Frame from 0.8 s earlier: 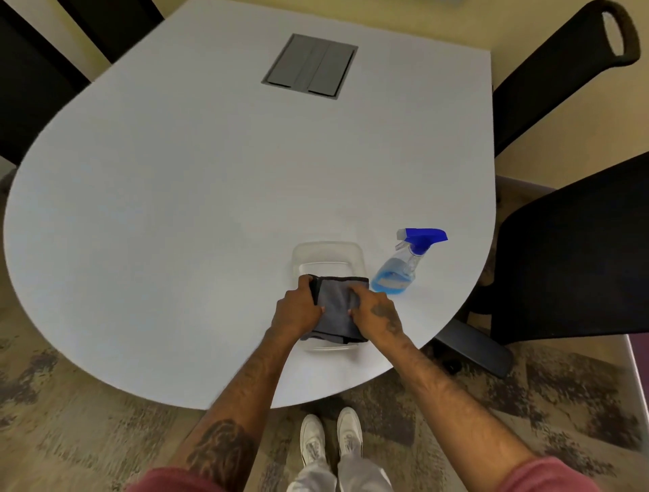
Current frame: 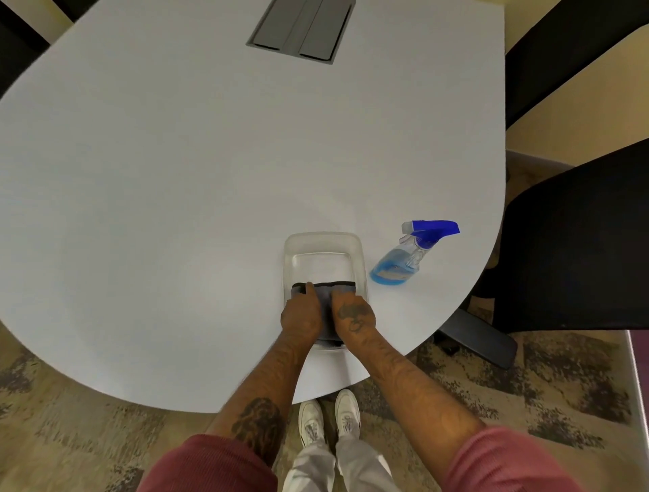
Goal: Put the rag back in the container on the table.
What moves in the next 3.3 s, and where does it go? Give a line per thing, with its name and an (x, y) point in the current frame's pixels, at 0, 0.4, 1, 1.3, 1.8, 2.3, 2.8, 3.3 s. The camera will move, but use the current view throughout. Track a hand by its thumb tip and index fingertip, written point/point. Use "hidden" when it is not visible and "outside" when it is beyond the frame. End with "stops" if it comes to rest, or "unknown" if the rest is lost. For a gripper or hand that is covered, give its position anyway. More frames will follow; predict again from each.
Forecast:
spray bottle with blue nozzle: (405, 256) (405, 256) (406, 256) (411, 241) (347, 228) (313, 243) (311, 249) (311, 252)
left hand: (314, 303)/(306, 283) (324, 291)/(313, 270) (322, 316)/(291, 278) (322, 316)/(291, 280) (322, 316)/(288, 277) (320, 314)/(286, 278) (320, 314)/(287, 278) (310, 318)/(280, 275)
right hand: (339, 305)/(342, 303) (365, 274)/(376, 276) (405, 255)/(418, 235) (413, 232)/(426, 218) (337, 215)/(354, 197) (305, 235)/(319, 218) (304, 243)/(317, 224) (314, 261)/(339, 225)

